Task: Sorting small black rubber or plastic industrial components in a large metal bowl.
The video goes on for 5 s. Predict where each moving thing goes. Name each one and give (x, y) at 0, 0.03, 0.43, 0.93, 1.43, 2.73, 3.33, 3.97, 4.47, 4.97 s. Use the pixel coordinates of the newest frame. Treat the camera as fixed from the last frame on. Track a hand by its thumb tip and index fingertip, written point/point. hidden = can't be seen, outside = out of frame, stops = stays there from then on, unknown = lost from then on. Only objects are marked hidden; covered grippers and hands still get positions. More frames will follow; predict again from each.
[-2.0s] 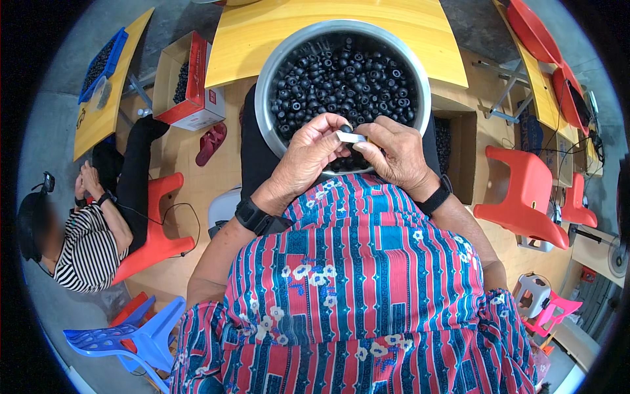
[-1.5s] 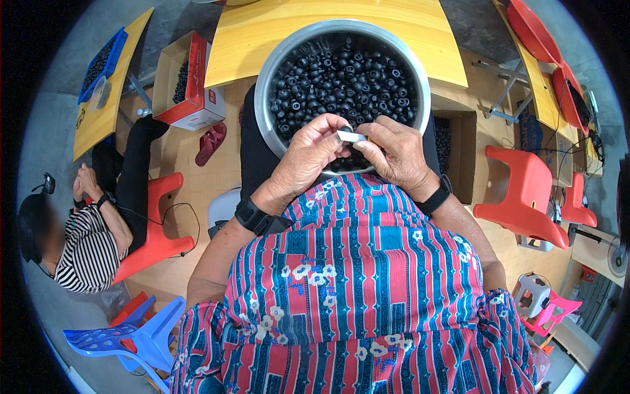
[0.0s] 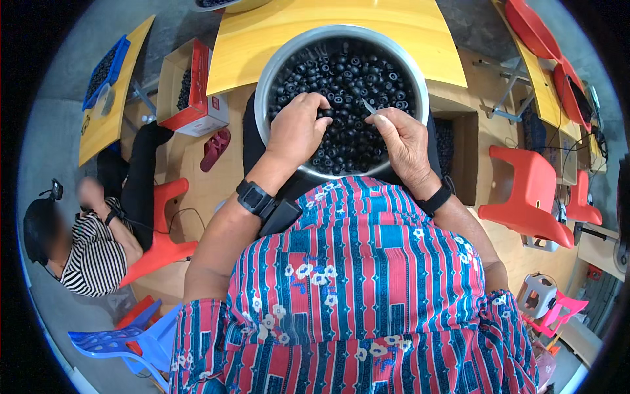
small yellow-handled knife: (373, 111) (374, 111) (372, 128) (374, 128) (384, 129) (360, 139) (361, 140) (365, 141) (362, 147) (386, 117)
small black rubber ring: (326, 113) (326, 113) (346, 129) (353, 130) (353, 135) (342, 131) (343, 132) (343, 132) (342, 134) hidden
left hand: (326, 117)/(324, 104) (326, 116)/(324, 103) (343, 135)/(339, 125) (351, 136)/(350, 127) (354, 140)/(353, 134) (332, 127)/(347, 131) (335, 129)/(347, 135) (335, 130)/(349, 129) (337, 135)/(346, 128) (327, 105)/(340, 106)
right hand: (376, 119)/(374, 120) (376, 119)/(374, 120) (358, 135)/(359, 128) (360, 139)/(359, 136) (359, 140)/(361, 125) (356, 149)/(359, 136) (356, 147)/(359, 139) (352, 149)/(347, 122) (355, 155)/(344, 125) (371, 125)/(374, 108)

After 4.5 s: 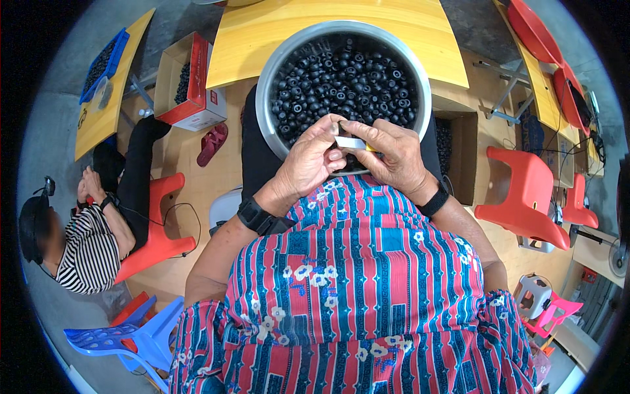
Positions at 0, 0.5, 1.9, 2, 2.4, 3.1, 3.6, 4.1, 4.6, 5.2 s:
small yellow-handled knife: (363, 145) (387, 115) (379, 131) (380, 128) (364, 136) (362, 139) (362, 136) (373, 132) (368, 140) (363, 138)
left hand: (337, 132)/(347, 126) (328, 102)/(342, 103) (342, 128)/(351, 132) (340, 126)/(350, 131) (335, 125)/(351, 129) (338, 129)/(349, 134) (339, 127)/(349, 132) (341, 126)/(353, 130) (336, 126)/(348, 126) (342, 128)/(351, 132)
right hand: (356, 153)/(346, 123) (373, 123)/(375, 106) (361, 139)/(360, 121) (362, 137)/(362, 120) (357, 146)/(362, 133) (357, 148)/(361, 136) (357, 143)/(361, 135) (358, 141)/(357, 119) (356, 148)/(350, 123) (358, 146)/(360, 136)

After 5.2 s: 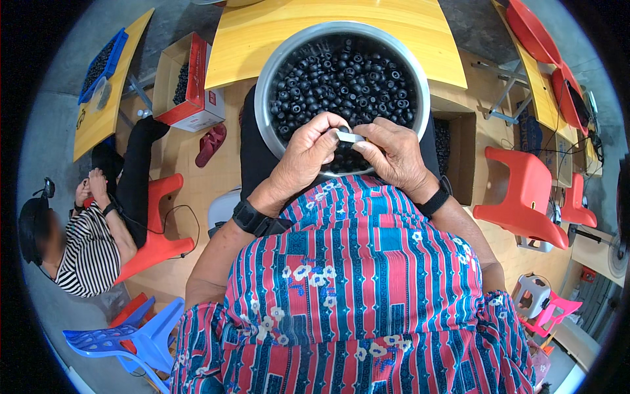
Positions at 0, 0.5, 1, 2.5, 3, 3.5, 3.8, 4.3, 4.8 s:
small yellow-handled knife: (360, 139) (359, 123) (364, 141) (384, 119) (380, 126) (370, 130) (361, 136) stops
small black rubber ring: hidden hidden hidden (342, 97) (349, 122) (352, 133) (337, 128) (340, 128) (342, 129)
left hand: (339, 129)/(348, 133) (338, 132)/(348, 136) (333, 128)/(345, 129) (343, 101)/(344, 89) (336, 114)/(342, 121) (341, 128)/(349, 132) (328, 124)/(337, 128) (334, 127)/(343, 128) (335, 127)/(345, 130)
right hand: (356, 147)/(358, 136) (362, 130)/(363, 126) (350, 152)/(345, 123) (367, 123)/(371, 107) (356, 134)/(360, 111) (352, 144)/(352, 123) (356, 144)/(362, 134) stops

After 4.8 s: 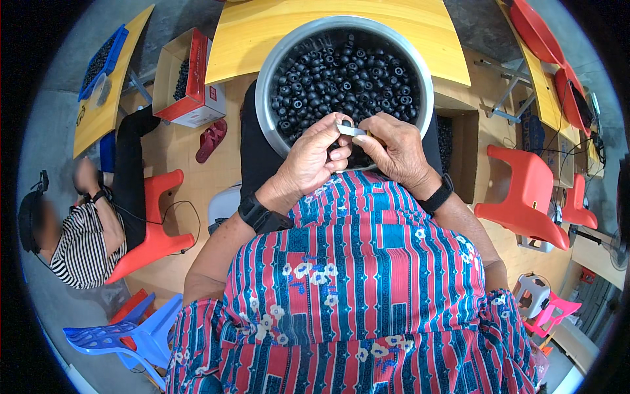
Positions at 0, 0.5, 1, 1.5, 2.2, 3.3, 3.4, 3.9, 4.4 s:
small yellow-handled knife: (361, 133) (362, 115) (363, 134) (362, 133) (374, 124) (364, 133) (364, 133) (364, 123) (385, 103)
right hand: (358, 137)/(364, 132) (366, 124)/(368, 124) (357, 141)/(362, 135) (358, 141)/(363, 134) (359, 131)/(361, 118) (356, 140)/(361, 133) (355, 141)/(361, 134) (357, 134)/(366, 130) (382, 112)/(386, 118)

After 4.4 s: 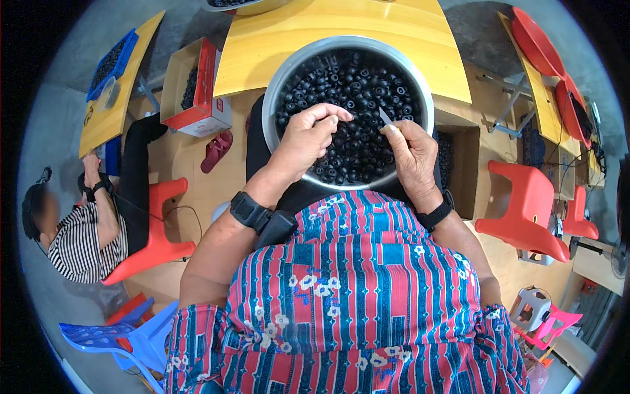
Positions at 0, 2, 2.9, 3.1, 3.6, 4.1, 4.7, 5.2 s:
small yellow-handled knife: (387, 120) (380, 139) (364, 151) (363, 150) (378, 138) (371, 146) (365, 152) (364, 152)
left hand: (337, 122)/(348, 123) (342, 143)/(351, 145) stops
right hand: (384, 129)/(388, 135) (362, 151)/(368, 128) (357, 158)/(363, 149) (357, 158)/(363, 151) (367, 143)/(366, 131) (357, 156)/(357, 140) (357, 160)/(364, 152) (358, 158)/(363, 153)

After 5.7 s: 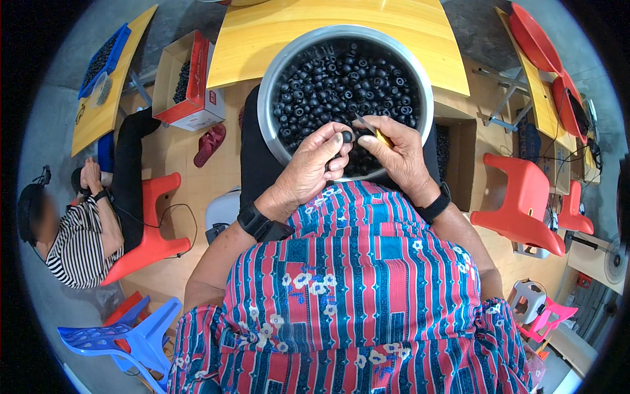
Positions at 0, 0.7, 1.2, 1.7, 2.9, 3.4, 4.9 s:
small yellow-handled knife: (376, 132) (369, 159) (389, 134) (388, 134) (372, 141) (360, 140) (368, 118)
handful of black rubber rings: hidden hidden hidden hidden (341, 157) (333, 151) (337, 142)
left hand: (338, 134)/(350, 135) (340, 134)/(351, 138) (324, 124)/(332, 118) (319, 119)/(324, 109) (343, 136)/(354, 141) (332, 132)/(344, 134) (333, 129)/(344, 136)
right hand: (362, 137)/(361, 125) (364, 155)/(357, 145) (371, 135)/(377, 132) (369, 136)/(375, 133) (355, 147)/(348, 139) (357, 147)/(363, 144) (368, 126)/(372, 131)

